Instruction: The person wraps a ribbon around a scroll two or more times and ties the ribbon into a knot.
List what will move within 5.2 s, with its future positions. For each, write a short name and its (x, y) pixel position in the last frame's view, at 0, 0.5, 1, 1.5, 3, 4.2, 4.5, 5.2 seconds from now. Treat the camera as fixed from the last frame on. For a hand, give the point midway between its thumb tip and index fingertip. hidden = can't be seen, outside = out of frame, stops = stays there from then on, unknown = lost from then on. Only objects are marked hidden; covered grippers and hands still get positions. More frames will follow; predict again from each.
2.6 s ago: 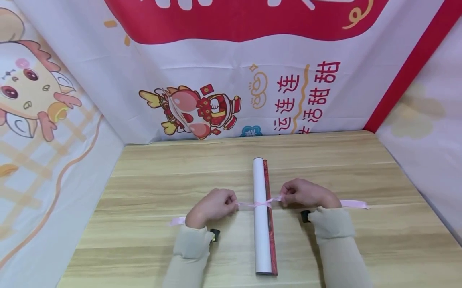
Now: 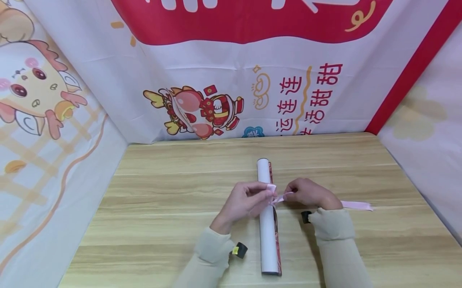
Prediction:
left hand: (269, 190) (263, 182) (263, 183) (259, 190) (259, 181) (262, 187) (265, 191) (262, 186)
right hand: (280, 199) (280, 198) (280, 198) (280, 198) (284, 187) (290, 167) (254, 171) (250, 236)

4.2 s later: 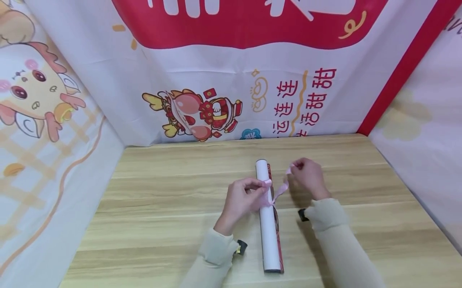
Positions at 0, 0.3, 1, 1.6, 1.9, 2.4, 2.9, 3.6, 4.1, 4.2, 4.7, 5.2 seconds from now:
left hand: (263, 186) (266, 191) (262, 186) (265, 188) (262, 191) (256, 195) (257, 194) (258, 194) (257, 197) stops
right hand: (288, 167) (254, 172) (252, 235) (227, 209) (224, 219) (226, 223) (238, 225) (236, 251) (228, 239) (231, 238) (283, 202) (299, 195)

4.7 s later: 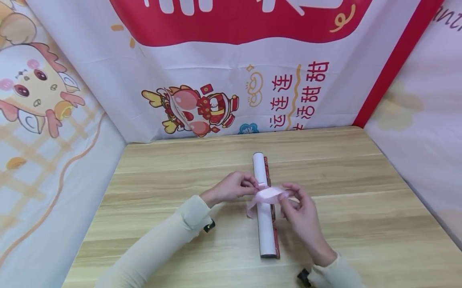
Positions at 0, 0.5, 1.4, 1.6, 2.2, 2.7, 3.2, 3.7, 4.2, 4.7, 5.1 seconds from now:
pink satin ribbon: (266, 194) (264, 198) (263, 197) (263, 196) (260, 193) (259, 192) (258, 191) (258, 190) (259, 189) (260, 189) (262, 192)
left hand: (255, 190) (255, 189) (255, 188) (257, 189) (253, 187) (253, 187) (252, 186) (251, 185) (250, 186) (247, 188) (244, 193)
right hand: (277, 191) (293, 185) (268, 204) (269, 198) (261, 191) (258, 187) (254, 186) (255, 186) (257, 184) (264, 182) (270, 187)

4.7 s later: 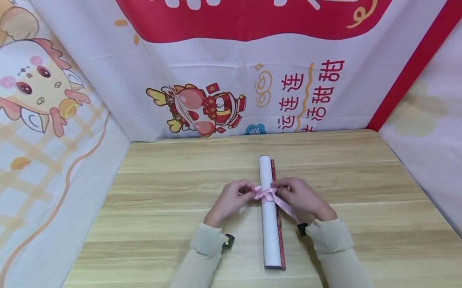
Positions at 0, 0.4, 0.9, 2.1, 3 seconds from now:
left hand: (252, 193) (249, 198) (245, 201) (243, 202) (233, 193)
right hand: (271, 188) (277, 193) (284, 196) (287, 200) (291, 196)

